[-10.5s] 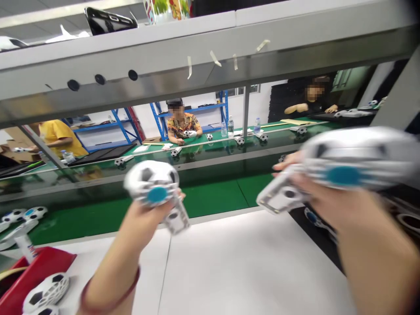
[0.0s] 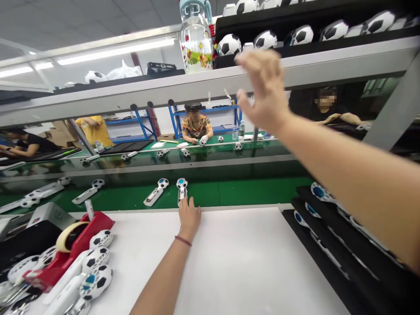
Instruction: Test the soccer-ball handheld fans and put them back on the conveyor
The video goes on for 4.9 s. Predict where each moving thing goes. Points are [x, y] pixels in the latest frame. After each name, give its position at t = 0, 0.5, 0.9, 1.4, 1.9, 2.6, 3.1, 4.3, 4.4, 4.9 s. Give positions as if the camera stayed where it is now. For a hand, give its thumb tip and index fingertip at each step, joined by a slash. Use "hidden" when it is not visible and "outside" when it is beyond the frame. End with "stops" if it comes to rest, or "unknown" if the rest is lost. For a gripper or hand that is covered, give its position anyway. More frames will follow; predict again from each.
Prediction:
soccer-ball handheld fan: [156, 192] [156, 192] [173, 183] [225, 181] [254, 205] [225, 210] [215, 202] [219, 202] stops
soccer-ball handheld fan: [182, 190] [182, 190] [184, 185] [254, 188] [252, 203] [245, 209] [230, 200] stops
left hand: [196, 207]/[192, 198] [186, 195]/[179, 194] [171, 195]/[167, 195] [222, 217]/[216, 205] [210, 210]/[216, 211] [206, 211]/[208, 209] [210, 223]/[210, 218] [213, 225]/[210, 220] [213, 225]/[210, 220] [216, 228]/[210, 219]
right hand: [239, 97]/[233, 68] [216, 225]/[210, 216] [214, 224]/[210, 214] [230, 196]/[230, 189] [237, 197]/[229, 197] [248, 213]/[235, 209] [228, 221]/[229, 214] [227, 225]/[227, 217] [227, 225]/[227, 217] [226, 231]/[226, 217]

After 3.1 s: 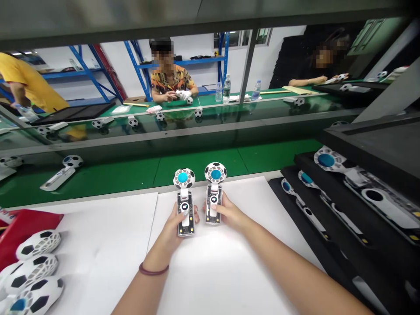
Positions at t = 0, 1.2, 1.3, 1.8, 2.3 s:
soccer-ball handheld fan: [185, 202] [195, 197] [196, 198] [193, 199] [192, 199]
left hand: [188, 210]/[189, 202] [192, 212]/[189, 203] [192, 211]/[189, 203] [195, 215]/[189, 202] [196, 214]/[191, 203]
right hand: [211, 205]/[211, 193] [210, 209]/[210, 197] [209, 208]/[209, 197] [209, 215]/[209, 196] [208, 216]/[208, 196]

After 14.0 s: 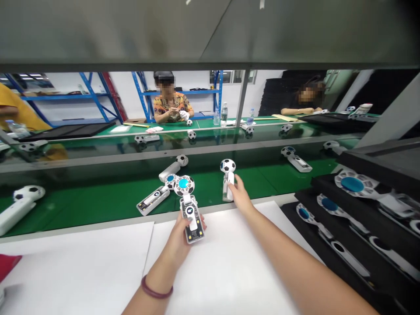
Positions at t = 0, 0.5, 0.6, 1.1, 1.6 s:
soccer-ball handheld fan: [189, 209] [185, 207] [184, 207] [187, 205] [187, 222]
soccer-ball handheld fan: [158, 195] [158, 195] [158, 195] [237, 178] [240, 196]
left hand: [193, 217]/[194, 209] [189, 214]/[188, 206] [189, 214]/[188, 205] [191, 214]/[191, 205] [184, 206]/[191, 209]
right hand: [226, 183]/[228, 177] [181, 174]/[182, 171] unknown

